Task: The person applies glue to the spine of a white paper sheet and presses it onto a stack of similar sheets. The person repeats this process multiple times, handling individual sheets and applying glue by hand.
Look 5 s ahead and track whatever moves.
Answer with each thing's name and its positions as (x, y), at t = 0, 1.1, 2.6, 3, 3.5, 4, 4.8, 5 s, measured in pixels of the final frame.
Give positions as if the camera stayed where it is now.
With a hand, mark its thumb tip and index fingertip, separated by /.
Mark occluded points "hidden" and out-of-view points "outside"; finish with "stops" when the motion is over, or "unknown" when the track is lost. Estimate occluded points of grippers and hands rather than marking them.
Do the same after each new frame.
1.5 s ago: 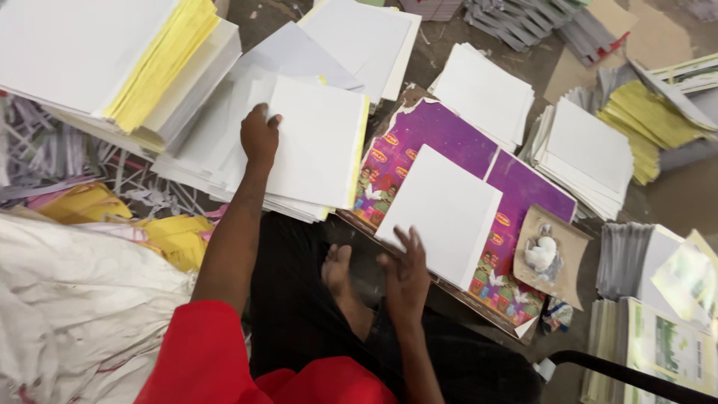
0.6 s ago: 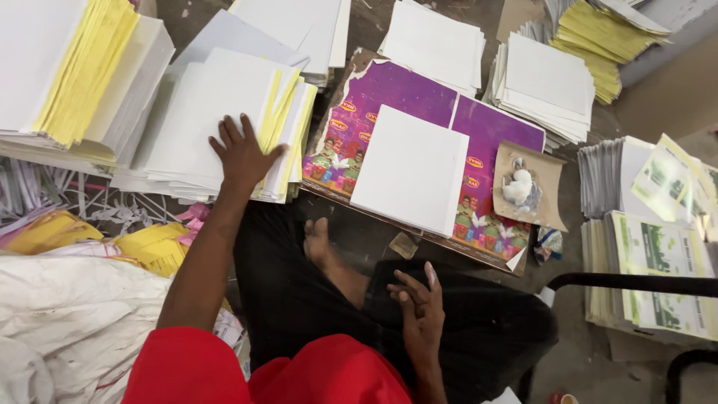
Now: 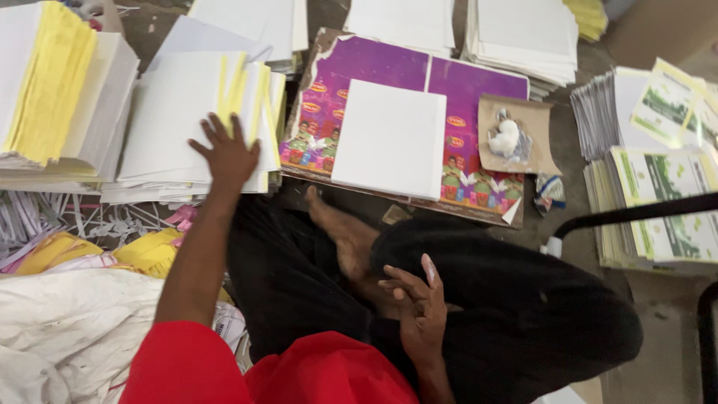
left hand: (260, 142)/(232, 112) (337, 150)/(318, 95) (343, 129)/(341, 110) (335, 132)/(334, 112) (376, 128)/(385, 114) (403, 127)/(410, 122) (413, 128)/(416, 111) (414, 128)/(417, 110)
right hand: (400, 289)/(424, 255) (425, 288)/(455, 256) (527, 161)/(517, 147) (536, 160)/(537, 136) (457, 166)/(468, 145) (456, 169)/(466, 149) (455, 121)/(456, 103) (450, 99)/(447, 89)

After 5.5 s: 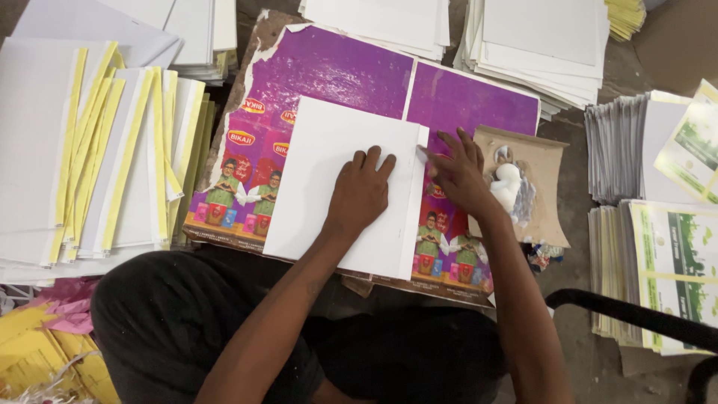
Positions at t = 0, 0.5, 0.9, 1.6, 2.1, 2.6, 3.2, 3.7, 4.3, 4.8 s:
left hand: (382, 182)/(389, 156) (381, 179)/(390, 156) (379, 178)/(388, 154) (382, 177)/(391, 156) (385, 178)/(393, 158) (386, 178)/(395, 158) (377, 176)/(390, 158) (373, 172)/(386, 154) (369, 172)/(384, 153) (366, 171)/(383, 153)
right hand: (430, 172)/(421, 153) (428, 258)/(408, 228) (425, 284)/(417, 250) (572, 334)/(559, 284) (589, 319)/(586, 257) (535, 253)/(578, 269) (431, 227)/(453, 206) (425, 227)/(442, 209) (411, 228)/(433, 206) (405, 231)/(429, 201)

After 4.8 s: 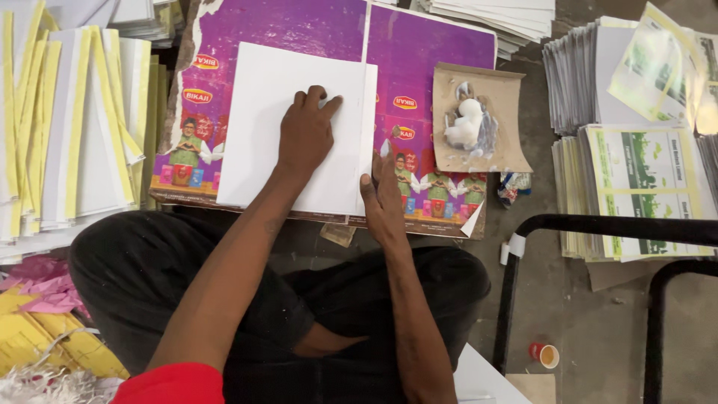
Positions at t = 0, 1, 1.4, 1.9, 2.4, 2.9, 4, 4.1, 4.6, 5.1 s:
left hand: (323, 120)/(338, 99) (320, 120)/(334, 99) (325, 118)/(336, 99) (325, 116)/(333, 99) (334, 116)/(333, 99) (348, 119)/(333, 111) (347, 128)/(333, 104) (346, 127)/(334, 103) (347, 128)/(346, 114) (347, 127)/(348, 115)
right hand: (364, 174)/(390, 144) (371, 176)/(393, 147) (376, 189)/(400, 150) (371, 181)/(383, 149) (360, 150)/(400, 122) (352, 159)/(390, 123) (362, 98)/(395, 57) (364, 72)/(396, 32) (364, 128)/(375, 76) (349, 215)/(375, 175)

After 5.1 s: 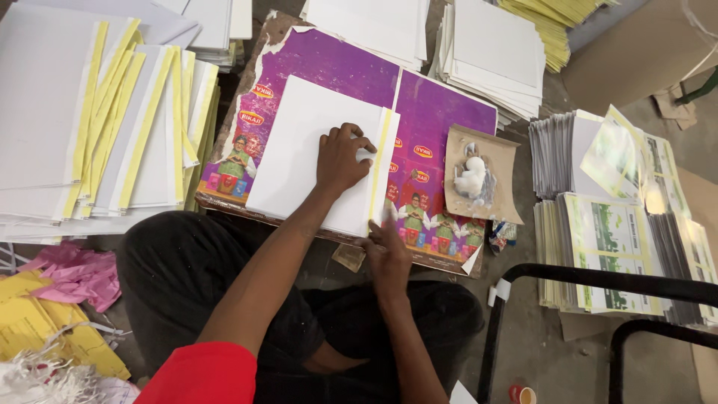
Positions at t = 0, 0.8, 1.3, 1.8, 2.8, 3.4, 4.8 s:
white paper sheet with yellow spine: (323, 155) (324, 156) (325, 155) (325, 155) (330, 157) (326, 150) (21, 134)
left hand: (368, 164)/(370, 154) (370, 221)/(362, 151) (363, 217)/(367, 155) (363, 217)/(367, 150) (349, 186)/(372, 163) (271, 108)/(246, 90) (370, 164)/(375, 156)
right hand: (365, 239)/(396, 205) (395, 225)/(433, 209) (386, 221)/(425, 199) (378, 169)/(398, 139) (387, 193)/(415, 173) (381, 186)/(428, 155) (429, 204)/(424, 182)

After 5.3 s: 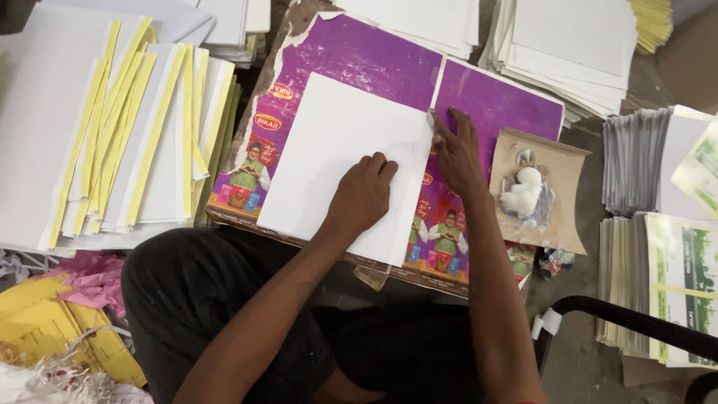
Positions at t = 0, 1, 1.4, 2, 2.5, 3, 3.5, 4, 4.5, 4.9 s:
left hand: (385, 186)/(391, 166) (385, 184)/(393, 169) (386, 185)/(389, 175) (398, 183)/(393, 178) (401, 192)/(388, 186) (400, 191)/(388, 185) (396, 190)/(400, 176) (396, 190)/(395, 185) (393, 185)/(397, 179) (380, 176)/(390, 162)
right hand: (435, 134)/(433, 114) (391, 299)/(393, 255) (418, 247)/(448, 215) (410, 216)/(449, 191) (397, 209)/(440, 172) (405, 198)/(454, 172) (424, 121)/(446, 86) (410, 201)/(423, 164) (397, 254)/(415, 226) (426, 162)/(436, 125)

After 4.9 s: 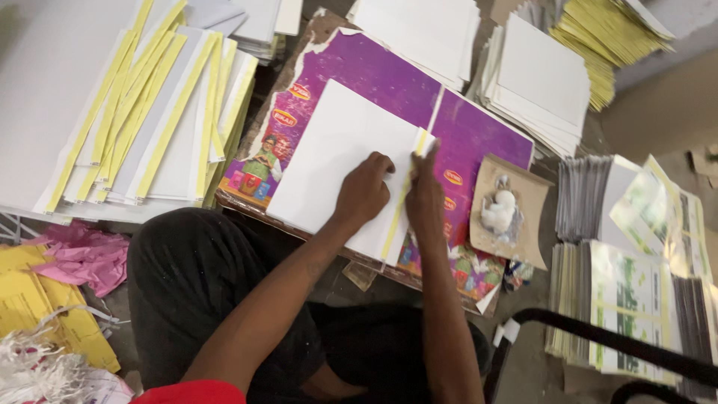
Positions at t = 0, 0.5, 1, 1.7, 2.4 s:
white paper sheet with yellow spine: (349, 169) (352, 170) (355, 179) (99, 100) (127, 127)
left hand: (378, 181)/(388, 169) (381, 183)/(390, 172) (361, 155)/(376, 129) (9, 66)/outside (223, 176)/(233, 137)
right hand: (418, 175)/(434, 141) (432, 155)/(461, 128) (405, 201)/(464, 173) (405, 262)/(434, 235) (504, 256)/(506, 222)

